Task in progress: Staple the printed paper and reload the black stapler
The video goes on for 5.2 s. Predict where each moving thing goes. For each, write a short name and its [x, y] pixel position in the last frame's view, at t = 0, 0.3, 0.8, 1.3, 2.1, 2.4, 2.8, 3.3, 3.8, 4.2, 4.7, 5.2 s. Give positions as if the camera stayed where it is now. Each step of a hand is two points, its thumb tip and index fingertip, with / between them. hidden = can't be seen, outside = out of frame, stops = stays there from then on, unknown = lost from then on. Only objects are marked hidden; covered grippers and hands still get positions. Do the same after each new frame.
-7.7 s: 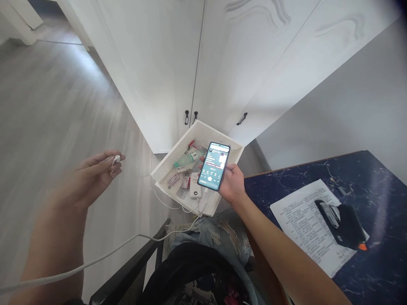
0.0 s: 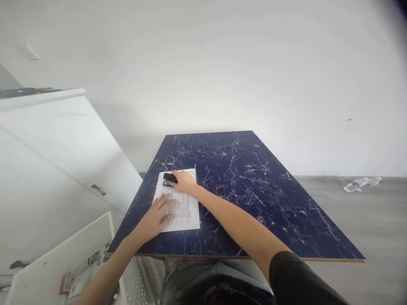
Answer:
black stapler: [174, 180] [206, 171] [239, 171] [238, 173] [234, 172] [235, 173] [234, 173] stops
printed paper: [177, 201] [191, 202] [203, 203] [204, 202] [207, 203] [207, 203] [208, 206] [211, 207] stops
left hand: [171, 214]/[176, 201] [186, 217]/[189, 203] [204, 173]/[204, 168] [204, 176]/[205, 170] [205, 177]/[207, 170] [205, 177]/[207, 171] [208, 179]/[210, 172] stops
right hand: [172, 183]/[173, 178] [204, 175]/[207, 172] [239, 172]/[237, 164] [237, 174]/[233, 166] [233, 173]/[228, 165] [234, 173]/[228, 165] [231, 174]/[225, 167] [231, 175]/[225, 167] [233, 168]/[228, 168] [232, 168]/[227, 169] stops

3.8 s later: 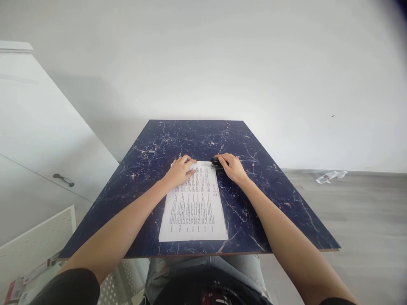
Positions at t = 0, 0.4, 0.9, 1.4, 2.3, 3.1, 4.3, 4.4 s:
black stapler: [221, 163] [220, 163] [219, 163] [219, 164] [218, 164] [228, 158] [205, 171] [205, 172]
printed paper: [194, 201] [194, 201] [195, 201] [195, 201] [196, 201] [198, 199] [203, 196] [203, 196]
left hand: [195, 170]/[197, 164] [195, 170]/[197, 164] [195, 170]/[197, 163] [195, 170]/[197, 164] [195, 170]/[197, 164] [201, 182]/[203, 171] [173, 151]/[193, 151] [175, 151]/[194, 153]
right hand: [220, 157]/[214, 158] [219, 158]/[214, 159] [217, 160]/[213, 161] [217, 160]/[213, 161] [215, 162]/[213, 159] [232, 161]/[231, 157] [220, 159]/[215, 165] [217, 162]/[213, 166]

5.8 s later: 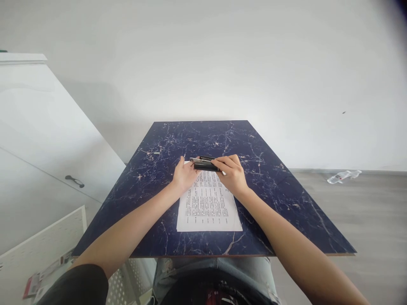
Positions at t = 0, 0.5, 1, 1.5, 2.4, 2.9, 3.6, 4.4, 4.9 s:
black stapler: [207, 164] [205, 164] [207, 171] stops
strip of staples: [156, 153] [156, 153] [156, 153] [156, 153] [156, 153] [156, 153] [159, 152] [174, 151] [180, 150]
short strip of staples: hidden hidden hidden hidden hidden [225, 151] [250, 156] [248, 152] [242, 155]
left hand: [183, 155]/[198, 156] [185, 157]/[189, 156] [191, 162]/[190, 163] [205, 167]/[208, 162] [207, 170]/[203, 161] [189, 158]/[186, 154] [157, 157]/[161, 153] [173, 152]/[175, 150] [179, 151]/[181, 149]
right hand: [219, 166]/[210, 164] [218, 167]/[212, 164] [208, 175]/[210, 169] [207, 174]/[210, 162] [209, 172]/[204, 170] [232, 155]/[230, 157] [254, 158]/[253, 158] [251, 154]/[251, 155] [247, 154]/[244, 152]

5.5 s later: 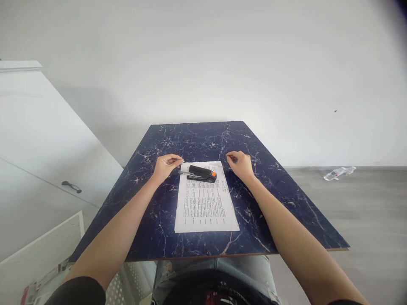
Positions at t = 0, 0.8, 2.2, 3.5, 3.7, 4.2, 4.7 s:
black stapler: [202, 174] [202, 174] [202, 173] [251, 179] stops
left hand: [182, 161]/[182, 160] [186, 174]/[187, 171] [190, 175]/[193, 166] [188, 165]/[185, 171] [186, 166]/[178, 173] stops
right hand: [229, 158]/[226, 158] [205, 178]/[202, 169] [207, 182]/[204, 171] [263, 171]/[256, 164] [265, 149]/[266, 159] [261, 155]/[262, 163] [259, 156]/[261, 165]

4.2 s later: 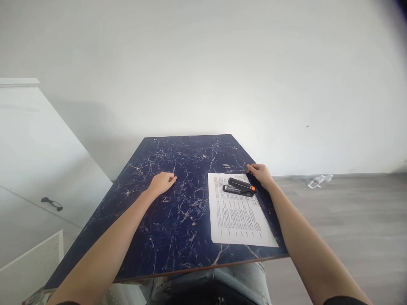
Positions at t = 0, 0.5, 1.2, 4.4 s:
left hand: [176, 178]/[169, 184] [176, 178]/[169, 184] [176, 178]/[169, 184] [118, 178]/[119, 185]
right hand: [247, 165]/[249, 173] [245, 166]/[249, 174] [244, 166]/[249, 175] [175, 164]/[177, 160]

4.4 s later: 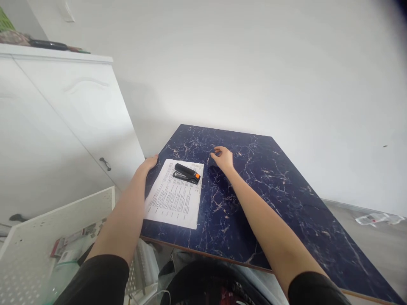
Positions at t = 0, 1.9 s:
right hand: [212, 154]/[213, 150] [225, 173]/[226, 178]

